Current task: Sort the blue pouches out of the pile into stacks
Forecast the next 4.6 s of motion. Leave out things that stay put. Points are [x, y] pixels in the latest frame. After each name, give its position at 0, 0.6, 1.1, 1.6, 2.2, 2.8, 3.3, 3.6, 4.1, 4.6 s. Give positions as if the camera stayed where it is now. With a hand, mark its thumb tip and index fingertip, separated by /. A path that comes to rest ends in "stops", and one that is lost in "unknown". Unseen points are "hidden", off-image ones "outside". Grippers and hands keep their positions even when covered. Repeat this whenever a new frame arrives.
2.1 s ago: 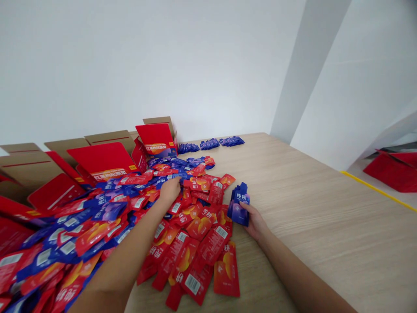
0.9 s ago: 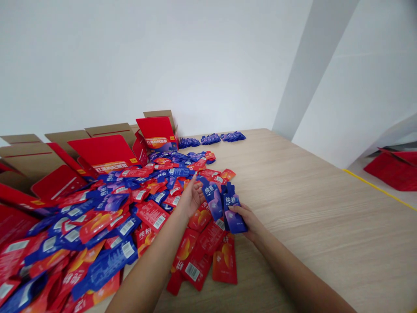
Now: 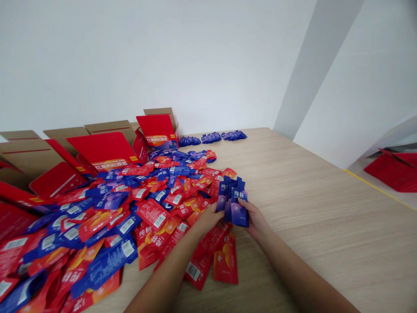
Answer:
blue pouch: hidden hidden hidden hidden hidden [223, 195] [227, 199] [230, 202] hidden hidden
left hand: [230, 213]/[228, 213] [230, 214]/[224, 227] [243, 218]/[239, 219] [233, 212]/[225, 229] [183, 172]/[186, 167] [229, 206]/[228, 195] unknown
right hand: [236, 199]/[233, 198] [235, 200]/[233, 198] [240, 197]/[237, 191] [243, 195]/[239, 193] stops

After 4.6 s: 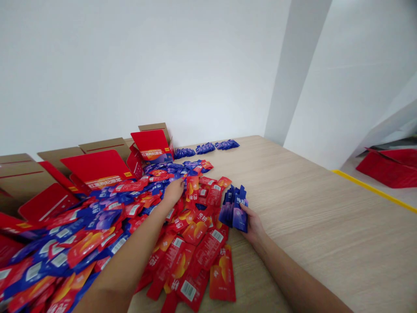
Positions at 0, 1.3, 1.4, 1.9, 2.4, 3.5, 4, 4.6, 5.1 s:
left hand: [184, 183]/[187, 186] [225, 216]/[220, 207] [225, 215]/[220, 206] [221, 218]/[221, 211] [220, 220]/[220, 213] [238, 223]/[226, 207] [232, 227]/[230, 209] [195, 197]/[194, 189] [164, 186]/[162, 185]

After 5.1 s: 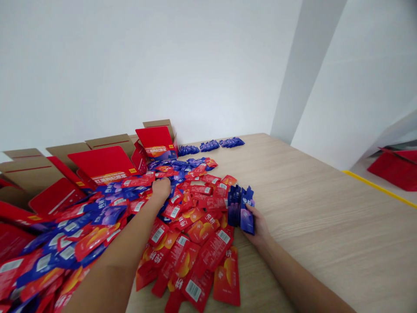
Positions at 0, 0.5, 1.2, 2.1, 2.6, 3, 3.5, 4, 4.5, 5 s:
stack of blue pouches: [241, 208] [240, 208] [239, 209] [242, 207] [238, 210] [241, 208] [241, 206] [238, 210] [237, 208] [251, 200]
blue pouch: hidden [198, 207] [197, 201] [226, 205] hidden hidden hidden hidden hidden hidden
blue pouch: hidden hidden hidden hidden hidden hidden hidden [210, 205] [224, 205] hidden
red pouch with barcode: [216, 248] [216, 248] [216, 248] [216, 248] [216, 248] [216, 248] [216, 248] [216, 248] [216, 248] [213, 237]
red pouch with barcode: [197, 285] [197, 285] [197, 285] [197, 285] [197, 285] [197, 285] [197, 285] [197, 285] [197, 285] [187, 282]
left hand: [168, 184]/[166, 182] [183, 201]/[189, 203] [194, 200]/[188, 195] [220, 198]/[221, 197] [224, 223]/[229, 215] [183, 196]/[183, 186] [146, 187]/[146, 189] [201, 205]/[204, 209] [225, 218]/[226, 212] [240, 276]/[245, 252]
right hand: [243, 205]/[242, 203] [242, 205]/[241, 204] [241, 207]/[242, 206] [245, 204]/[240, 203] [241, 207]/[238, 205] [246, 205]/[244, 203] [246, 205]/[244, 205] [243, 206]/[240, 206] [244, 204]/[243, 205] [258, 198]/[255, 197]

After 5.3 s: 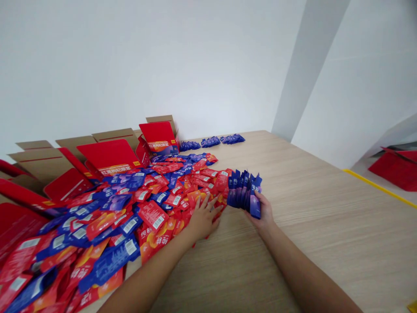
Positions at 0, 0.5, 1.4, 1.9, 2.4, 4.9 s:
stack of blue pouches: [245, 192] [240, 194] [237, 196] [236, 198] [233, 206] hidden
left hand: [219, 219]/[223, 207] [225, 195]/[222, 186] [226, 198]/[228, 194] [241, 212]/[219, 186] [237, 229]/[224, 199] unknown
right hand: [251, 191]/[248, 190] [248, 194]/[245, 194] [243, 195]/[240, 194] [238, 199]/[240, 187] [231, 225]/[241, 189] unknown

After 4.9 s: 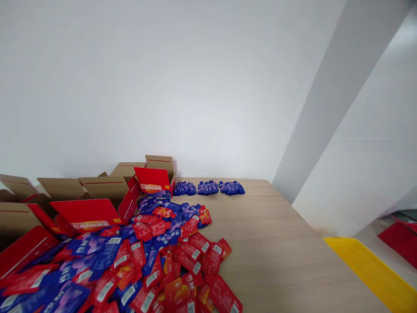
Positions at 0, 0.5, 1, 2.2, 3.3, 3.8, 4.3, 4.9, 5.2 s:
stack of blue pouches: hidden hidden [291, 248] [259, 188] stops

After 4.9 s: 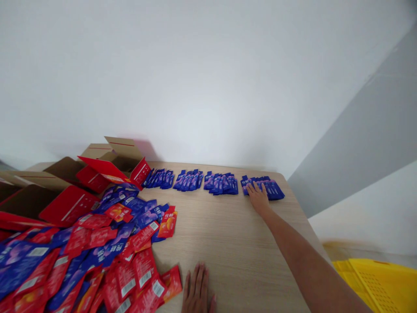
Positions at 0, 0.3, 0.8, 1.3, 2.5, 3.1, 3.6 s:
right hand: [252, 193]/[245, 187] [254, 196]/[248, 189] [248, 200]/[249, 191] [254, 194]/[249, 187] [254, 193]/[248, 187] [247, 194]/[247, 187] [243, 195]/[245, 186]

